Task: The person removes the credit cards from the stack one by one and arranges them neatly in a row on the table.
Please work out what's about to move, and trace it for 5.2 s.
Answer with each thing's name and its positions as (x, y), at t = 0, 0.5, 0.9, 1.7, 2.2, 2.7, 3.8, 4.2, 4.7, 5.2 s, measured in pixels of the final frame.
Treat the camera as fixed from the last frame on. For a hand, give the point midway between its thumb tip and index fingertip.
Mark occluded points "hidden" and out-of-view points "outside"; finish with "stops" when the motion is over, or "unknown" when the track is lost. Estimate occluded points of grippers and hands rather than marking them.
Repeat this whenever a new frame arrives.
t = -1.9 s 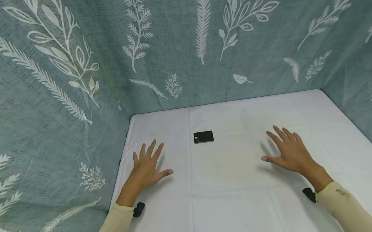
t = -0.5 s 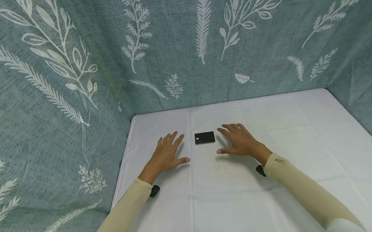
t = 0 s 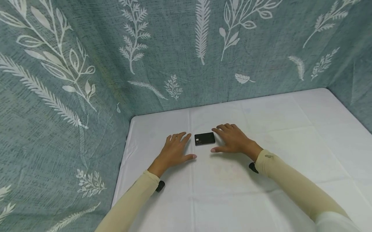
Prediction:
black credit card: (205, 139) (205, 139) (205, 139) (205, 139) (205, 139) (206, 140) (204, 143) (203, 146) (203, 149) (202, 152)
left hand: (186, 145) (190, 141) (190, 139) (193, 138) (193, 140) (194, 140) (192, 144) (190, 147) (191, 150) (189, 153)
right hand: (204, 139) (200, 138) (199, 138) (200, 138) (200, 139) (200, 139) (199, 143) (198, 146) (198, 149) (197, 151)

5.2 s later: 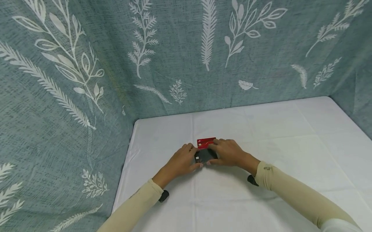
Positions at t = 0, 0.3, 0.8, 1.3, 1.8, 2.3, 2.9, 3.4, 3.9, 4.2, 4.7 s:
black credit card: (205, 155) (205, 156) (202, 157) (200, 158) (198, 160) (193, 161) (191, 162) (190, 163) (187, 164) stops
left hand: (192, 156) (192, 157) (190, 158) (188, 159) (186, 160) (181, 162) (179, 163) (177, 164) (175, 165) stops
right hand: (200, 154) (199, 155) (197, 156) (197, 157) (195, 159) (191, 160) (189, 161) (187, 163) (185, 163) stops

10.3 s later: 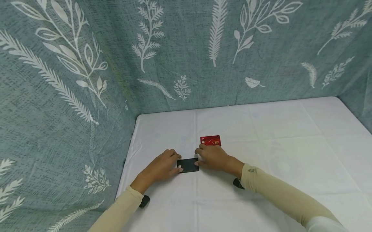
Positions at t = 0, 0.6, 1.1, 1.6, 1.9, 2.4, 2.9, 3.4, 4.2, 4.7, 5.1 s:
left hand: (175, 163) (180, 154) (184, 149) (187, 145) (191, 143) (194, 142) stops
right hand: (188, 158) (199, 149) (205, 145) (206, 142) stops

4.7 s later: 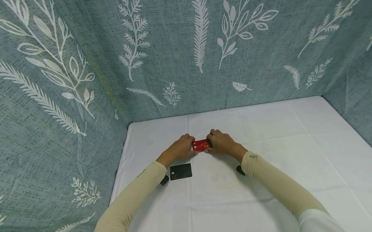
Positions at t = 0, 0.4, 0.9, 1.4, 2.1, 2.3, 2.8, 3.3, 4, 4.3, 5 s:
red VIP credit card: (202, 146) (202, 145) (201, 146) (201, 147) (201, 151) (202, 151) (202, 153) (202, 154) (202, 156) (203, 158) (203, 161)
left hand: (189, 146) (188, 147) (188, 147) (187, 149) (187, 152) (187, 153) (187, 155) (187, 156) (188, 158) (187, 159) (188, 163)
right hand: (199, 144) (198, 145) (198, 146) (198, 147) (199, 150) (198, 151) (199, 152) (199, 154) (200, 155) (200, 157) (199, 159)

